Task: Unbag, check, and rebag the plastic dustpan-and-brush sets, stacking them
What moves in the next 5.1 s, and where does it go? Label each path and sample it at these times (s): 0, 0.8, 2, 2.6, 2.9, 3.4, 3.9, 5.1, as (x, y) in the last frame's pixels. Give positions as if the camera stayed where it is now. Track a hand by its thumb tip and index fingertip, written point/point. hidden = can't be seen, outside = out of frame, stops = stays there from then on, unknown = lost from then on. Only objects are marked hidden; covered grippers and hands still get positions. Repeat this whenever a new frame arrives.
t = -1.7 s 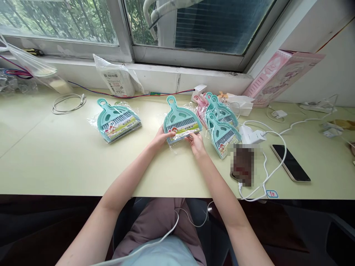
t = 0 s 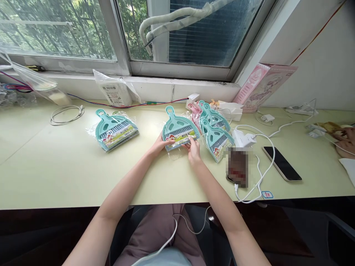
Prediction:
bagged teal dustpan-and-brush set: (179, 131) (165, 123) (165, 133) (168, 131) (170, 131) (171, 130) (173, 134) (180, 126)
left hand: (175, 141)/(171, 127) (160, 135)/(158, 125) (159, 140)/(160, 132) (161, 141)/(162, 135) (164, 142)/(165, 135) (165, 142)/(166, 132) (167, 144)/(168, 132) (168, 133)/(170, 130)
right hand: (189, 136)/(189, 135) (186, 135)/(182, 133) (181, 142)/(178, 139) (183, 137)/(179, 139) (186, 135)/(183, 137) (186, 134)/(185, 133) (184, 138)/(185, 138) (190, 134)/(191, 134)

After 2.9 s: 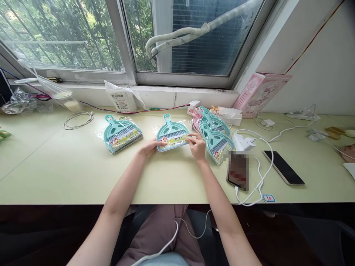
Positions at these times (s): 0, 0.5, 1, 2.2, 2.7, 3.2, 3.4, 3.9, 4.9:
bagged teal dustpan-and-brush set: (172, 134) (173, 134) (175, 137) (181, 129) (177, 129) stops
left hand: (167, 144)/(167, 138) (168, 144)/(168, 136) (169, 147)/(170, 136) (170, 136)/(172, 133) (163, 133)/(167, 132) (162, 133)/(161, 127) (163, 134)/(159, 130) (163, 135)/(160, 133) (164, 133)/(165, 139)
right hand: (187, 138)/(184, 140) (187, 138)/(187, 137) (185, 141)/(186, 141) (191, 138)/(192, 137) (187, 137)/(187, 137) stops

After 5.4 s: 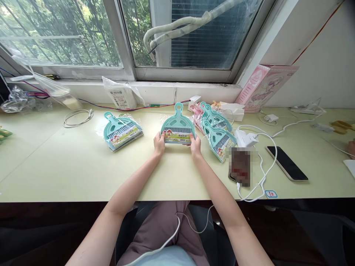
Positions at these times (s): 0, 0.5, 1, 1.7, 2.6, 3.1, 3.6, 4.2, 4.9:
bagged teal dustpan-and-brush set: (178, 128) (177, 128) (177, 129) (114, 132) (115, 131) (116, 124) (119, 128) (120, 133) (120, 133)
teal dustpan: (221, 141) (221, 141) (221, 141) (221, 141) (221, 141) (221, 141) (221, 141) (220, 139) (172, 129)
teal hand brush: (221, 140) (221, 140) (221, 140) (221, 140) (221, 140) (221, 140) (221, 140) (220, 138) (171, 129)
colorful paper label: (225, 148) (225, 148) (225, 148) (225, 148) (225, 148) (225, 148) (225, 148) (224, 145) (173, 137)
clear plastic bag: (222, 143) (222, 143) (222, 143) (222, 143) (222, 143) (222, 143) (222, 143) (221, 141) (171, 131)
left hand: (164, 131)/(166, 135) (162, 131)/(165, 136) (162, 131)/(165, 136) (98, 143)/(105, 144) (134, 134)/(132, 124) (130, 127)/(131, 121) (134, 130)/(137, 128) (167, 135)/(170, 139) (163, 131)/(164, 129)
right hand: (190, 131)/(188, 134) (192, 131)/(187, 134) (194, 130)/(186, 134) (187, 133)/(176, 138) (188, 137)/(175, 137) unknown

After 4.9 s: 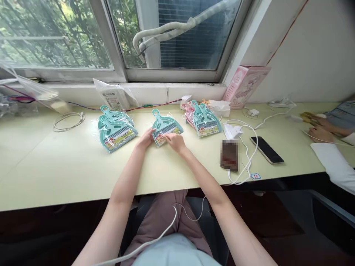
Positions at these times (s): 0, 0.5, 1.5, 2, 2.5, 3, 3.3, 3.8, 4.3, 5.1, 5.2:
teal dustpan: (166, 127) (166, 129) (168, 126) (169, 130) (165, 146) (169, 142) (174, 136) (177, 130) (172, 136) (183, 128) (181, 130)
teal hand brush: (166, 127) (165, 129) (167, 126) (169, 129) (164, 144) (169, 141) (173, 135) (177, 130) (171, 135) (183, 127) (181, 129)
colorful paper label: (168, 135) (168, 136) (171, 133) (173, 131) (169, 144) (172, 140) (178, 133) (181, 128) (176, 134) (187, 125) (186, 127)
clear plastic bag: (166, 129) (166, 131) (168, 128) (168, 131) (163, 147) (166, 144) (169, 138) (171, 130) (164, 137) (129, 127) (126, 129)
left hand: (158, 130)/(159, 128) (157, 131)/(158, 127) (157, 131)/(159, 127) (152, 128)/(157, 128) (151, 131)/(156, 131) (153, 132)/(154, 135) (153, 129)/(156, 129) (160, 133)/(161, 137) (150, 126)/(154, 125) (107, 131)/(102, 127) (108, 131)/(95, 128)
right hand: (164, 137)/(163, 136) (174, 137)/(171, 138) (174, 132)/(177, 132) (175, 132)/(177, 131) (171, 141)/(170, 135) (174, 139)/(175, 133) (179, 132)/(183, 130) (184, 129)/(186, 128) (177, 132)/(181, 129) (190, 127)/(192, 127) (188, 128)/(190, 127)

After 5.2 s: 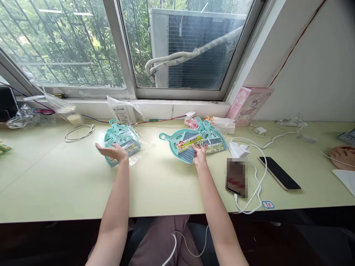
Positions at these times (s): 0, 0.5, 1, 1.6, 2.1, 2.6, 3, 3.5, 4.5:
teal dustpan: (184, 145) (176, 147) (162, 150) (175, 164) (170, 167) (164, 163) (164, 167) (159, 159) (159, 160)
teal hand brush: (184, 144) (177, 146) (163, 149) (173, 165) (170, 164) (186, 161) (189, 162) stops
colorful paper label: (189, 143) (185, 145) (186, 152) (178, 153) stops
left hand: (112, 143)/(101, 140) (168, 145)/(168, 143) (153, 139)/(154, 141) (169, 150)/(170, 149) (170, 149)/(173, 151) (165, 147)/(168, 147) (166, 152)/(163, 157) (156, 144)/(156, 148) (158, 143)/(158, 143)
right hand: (192, 143)/(194, 143) (186, 143)/(186, 146) (192, 148)/(191, 142) (173, 152)/(174, 155) (175, 150)/(175, 157) (186, 146)/(178, 155) (192, 144)/(192, 151) (195, 144)/(195, 151) (192, 150)/(187, 147)

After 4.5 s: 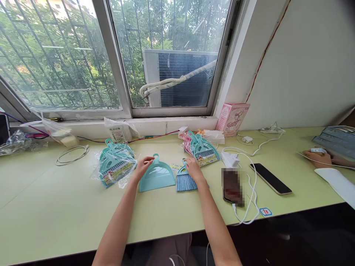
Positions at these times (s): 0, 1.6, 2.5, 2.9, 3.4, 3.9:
teal dustpan: (157, 176) (164, 171) (174, 177) (172, 176) (160, 158) (157, 155)
teal hand brush: (186, 177) (186, 162) (174, 175) (172, 174) (160, 157) (157, 155)
left hand: (155, 159)/(155, 159) (159, 160)/(160, 160) (170, 165)/(172, 164) (169, 165)/(171, 163) (153, 158)/(153, 157) (153, 159)/(152, 155)
right hand: (188, 163)/(183, 161) (188, 154)/(186, 150) (175, 165)/(177, 165) (175, 163)/(176, 163) (183, 170)/(183, 164) (183, 174)/(182, 171)

